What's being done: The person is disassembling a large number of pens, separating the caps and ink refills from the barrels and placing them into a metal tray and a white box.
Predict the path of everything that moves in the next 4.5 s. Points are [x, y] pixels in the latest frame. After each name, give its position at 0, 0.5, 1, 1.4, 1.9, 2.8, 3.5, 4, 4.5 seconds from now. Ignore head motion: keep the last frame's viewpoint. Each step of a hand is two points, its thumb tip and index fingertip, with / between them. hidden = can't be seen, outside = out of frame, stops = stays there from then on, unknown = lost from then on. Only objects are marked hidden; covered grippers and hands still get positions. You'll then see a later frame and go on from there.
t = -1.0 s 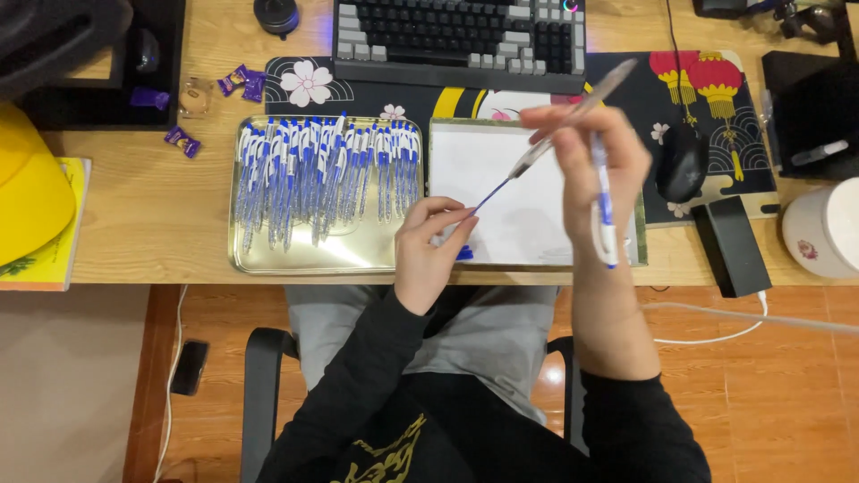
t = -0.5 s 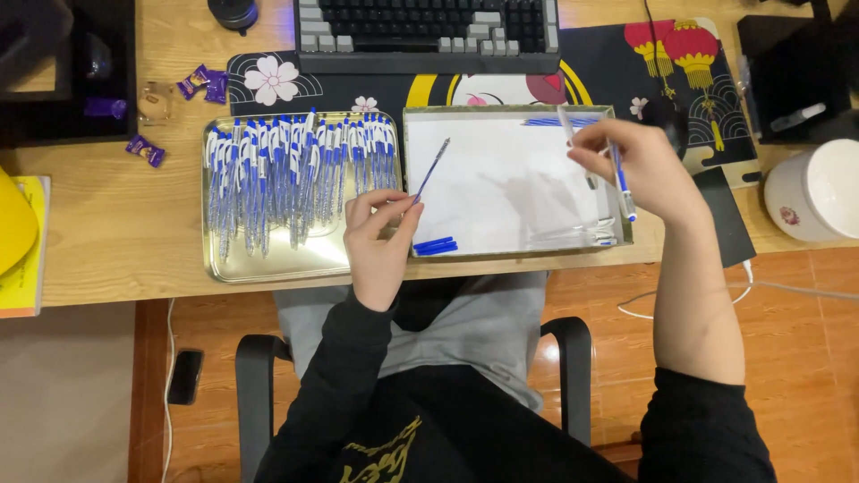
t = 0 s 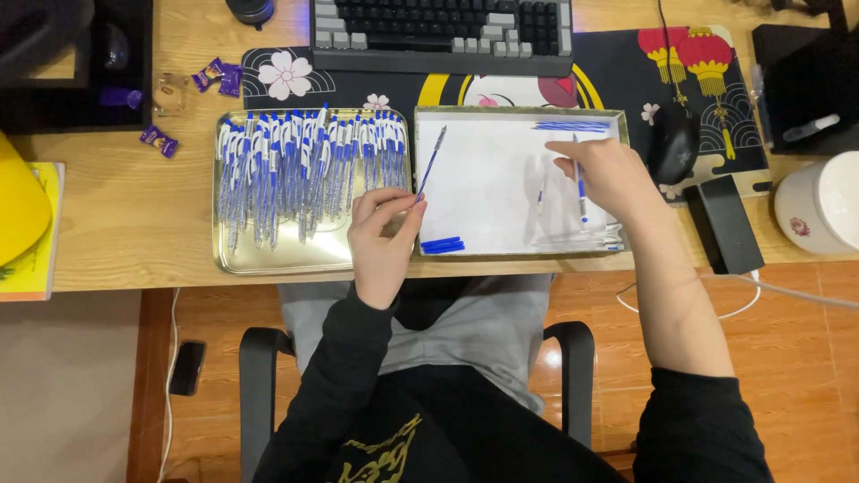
blue and white ballpoint pen: [580, 182] [587, 210] [580, 204] [509, 155] [461, 128] [493, 194] [560, 155] [549, 159] [522, 228]
clear pen barrel: [545, 181] [551, 194] [560, 224] hidden hidden hidden hidden hidden hidden
blue ink refill: [432, 161] [430, 161] [440, 160] [429, 168] [392, 170] [446, 157] [567, 124] hidden hidden
blue and white ballpoint pen: hidden hidden hidden hidden hidden hidden hidden [358, 172] [454, 220]
left hand: [423, 205]/[420, 199] [419, 206]/[418, 200] [426, 206]/[425, 201] [415, 213]/[412, 208] [388, 217]/[387, 213] [429, 210]/[411, 181] [384, 194]/[384, 189] [356, 201]/[346, 174] [415, 259]/[417, 225]
right hand: [561, 162]/[552, 150] [583, 196]/[564, 197] [562, 183]/[556, 171] [442, 120]/[435, 127] [428, 121]/[433, 129] [442, 155]/[434, 155] [576, 139]/[572, 127] [543, 136]/[548, 126] [470, 202]/[458, 199]

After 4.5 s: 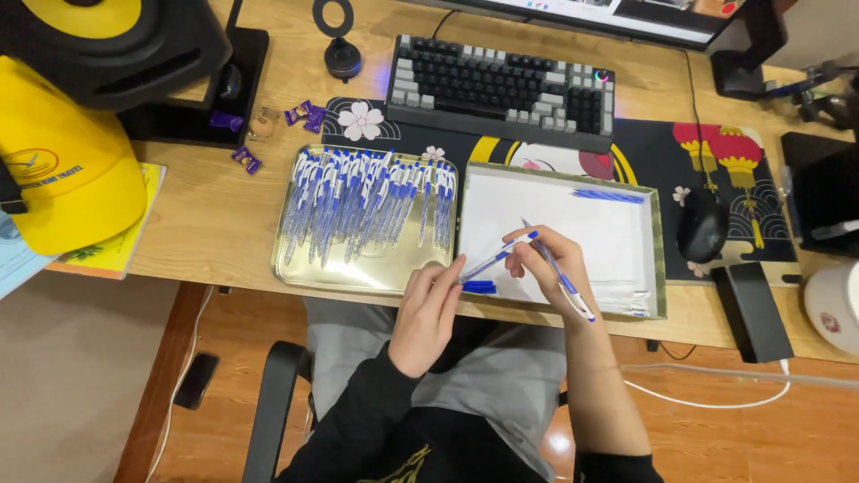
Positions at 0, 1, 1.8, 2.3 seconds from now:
blue and white ballpoint pen: [560, 274] [562, 345] [530, 311] [528, 316]
blue and white ballpoint pen: [498, 258] [487, 289] [474, 261] [486, 267]
left hand: [458, 288]/[465, 257] [472, 286]/[474, 264] [466, 262]/[466, 243] [487, 275]/[485, 260]
right hand: [515, 244]/[503, 240] [514, 302]/[516, 281] [477, 268]/[476, 259] [491, 266]/[484, 250]

